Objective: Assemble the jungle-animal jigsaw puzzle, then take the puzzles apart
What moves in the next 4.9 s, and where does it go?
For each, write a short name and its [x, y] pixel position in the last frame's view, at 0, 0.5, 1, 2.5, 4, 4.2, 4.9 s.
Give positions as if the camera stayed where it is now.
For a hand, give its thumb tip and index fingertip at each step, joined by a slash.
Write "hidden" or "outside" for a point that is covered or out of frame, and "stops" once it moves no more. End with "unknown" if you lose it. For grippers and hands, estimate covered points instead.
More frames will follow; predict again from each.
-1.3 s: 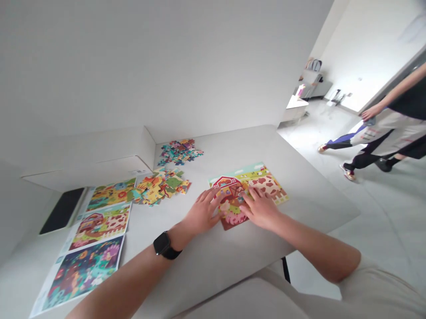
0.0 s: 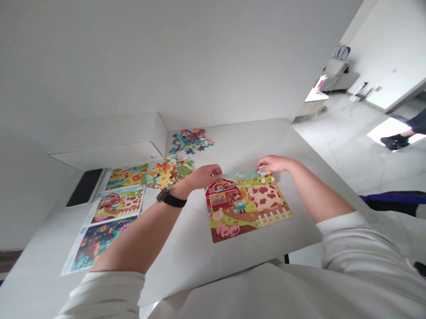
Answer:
left hand: [221, 178]/[220, 177] [218, 169]/[218, 168] [212, 173]/[210, 175] [212, 173]/[213, 169] [222, 182]/[224, 181] [225, 180]/[224, 173] [231, 175]/[230, 169]
right hand: [259, 173]/[257, 172] [257, 170]/[255, 170] [243, 168]/[241, 163] [228, 167]/[225, 164] [236, 187]/[229, 181] [233, 180]/[227, 173] [249, 177]/[244, 173]

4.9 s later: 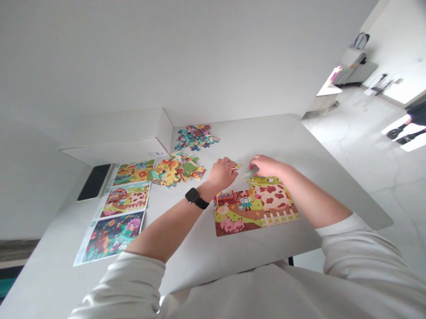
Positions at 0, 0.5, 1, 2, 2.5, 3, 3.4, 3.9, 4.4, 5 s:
farm jigsaw puzzle: [255, 206] [255, 206] [256, 209] [256, 208] [254, 207] [252, 207] [249, 211] [250, 213] stops
left hand: [236, 173]/[236, 167] [245, 168]/[244, 159] [254, 188]/[252, 179] [265, 178]/[264, 179] [242, 167]/[242, 167] [224, 207]/[221, 193] [221, 207]/[221, 196] [218, 181]/[218, 177] [226, 218]/[222, 203] [222, 214]/[225, 204]
right hand: [255, 176]/[250, 171] [258, 173]/[255, 169] [268, 187]/[263, 177] [274, 181]/[272, 178] [260, 172]/[257, 167] [248, 200]/[244, 189] [246, 199]/[242, 191] [240, 178]/[239, 175] [252, 193]/[249, 189] [243, 212]/[236, 202]

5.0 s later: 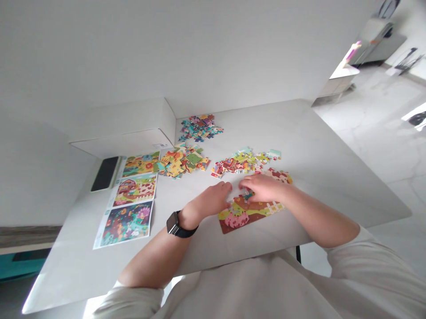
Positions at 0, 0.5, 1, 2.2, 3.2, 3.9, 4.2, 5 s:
farm jigsaw puzzle: [257, 206] [257, 204] [260, 200] [262, 202] [263, 179] [259, 175] [256, 174] [254, 171]
left hand: [228, 204]/[230, 194] [227, 218]/[228, 200] [224, 194]/[230, 191] [241, 204]/[237, 193] [228, 168]/[227, 158] [266, 199]/[266, 190] [280, 209]/[284, 189] [262, 177]/[261, 166]
right hand: [249, 202]/[242, 192] [247, 203]/[245, 194] [245, 191]/[246, 187] [250, 167]/[249, 162] [263, 203]/[259, 192] [278, 178]/[278, 174] [296, 205]/[293, 192] [274, 172]/[279, 167]

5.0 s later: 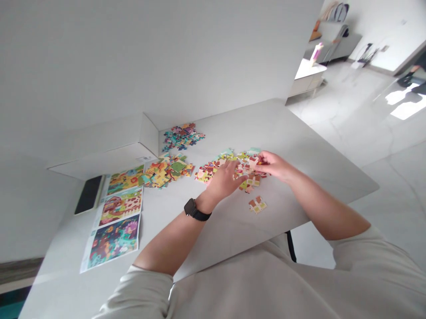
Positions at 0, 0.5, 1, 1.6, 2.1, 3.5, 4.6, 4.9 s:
farm jigsaw puzzle: [234, 170] [232, 169] [230, 169] [227, 172] [224, 174] [224, 172] [219, 151] [219, 147]
left hand: [242, 175]/[240, 165] [259, 210]/[254, 196] [228, 179]/[229, 170] [209, 176]/[216, 165] [215, 165]/[215, 156] [214, 185]/[216, 170] [221, 164]/[219, 146] [219, 155]/[218, 142]
right hand: [252, 168]/[257, 163] [263, 175]/[261, 164] [248, 171]/[244, 164] [237, 163]/[231, 159] [237, 173]/[232, 164] [237, 181]/[227, 169] [221, 161]/[217, 144] [222, 157]/[217, 141]

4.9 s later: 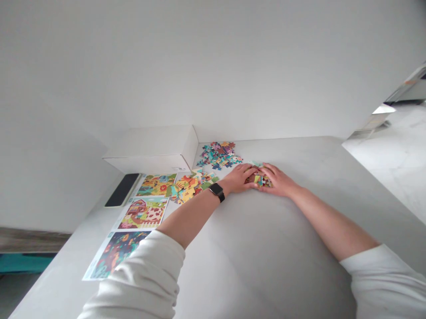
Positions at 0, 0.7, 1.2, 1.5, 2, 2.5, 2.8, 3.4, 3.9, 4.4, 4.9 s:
farm jigsaw puzzle: [258, 177] [258, 179] [258, 179] [258, 179] [260, 180] [257, 178] [255, 186] [244, 202] [248, 200] [242, 202] [248, 208]
left hand: [257, 187]/[258, 171] [227, 195]/[230, 192] [224, 240]/[227, 238] [222, 238]/[226, 238] [244, 204]/[244, 187] [263, 188]/[258, 165] [261, 199]/[258, 174] [215, 208]/[217, 203] [222, 218]/[227, 207] [227, 220]/[232, 215] [228, 219]/[226, 209]
right hand: [258, 189]/[257, 170] [259, 191]/[253, 186] [236, 229]/[234, 229] [236, 229]/[234, 228] [271, 180]/[267, 175] [255, 172]/[253, 166] [254, 181]/[252, 175] [258, 193]/[255, 189] [250, 210]/[244, 204] [254, 205]/[247, 197] [251, 208]/[244, 202]

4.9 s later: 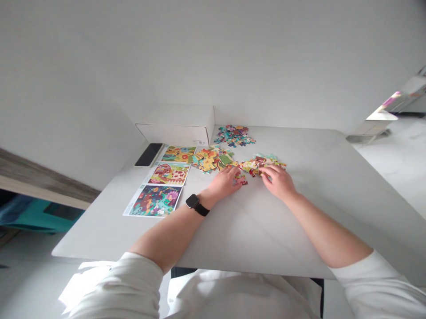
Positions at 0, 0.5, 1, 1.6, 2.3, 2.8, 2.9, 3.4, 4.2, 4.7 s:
pink and brown puzzle piece: [242, 181] [248, 187] [248, 187] [247, 182] [247, 182] [238, 198] [234, 204] [240, 219] [232, 220] [230, 220]
pink and green puzzle piece: hidden [250, 177] [248, 177] [245, 175] [247, 177] [237, 190] [234, 197] [238, 210] [232, 211] [230, 212]
left hand: [242, 183]/[241, 175] [249, 182]/[243, 175] [245, 178]/[241, 183] [242, 174]/[238, 181] [243, 186]/[244, 177] [235, 202]/[241, 190] [231, 208]/[239, 197] [235, 224]/[243, 213] [229, 222]/[236, 214] [229, 192]/[230, 188]
right hand: [263, 174]/[257, 170] [251, 179]/[253, 183] [252, 178]/[255, 182] [252, 186]/[252, 176] [252, 185]/[253, 175] [257, 180]/[255, 178] [260, 176]/[257, 175] [265, 173]/[261, 173] [266, 172]/[262, 172] [279, 166]/[276, 162]

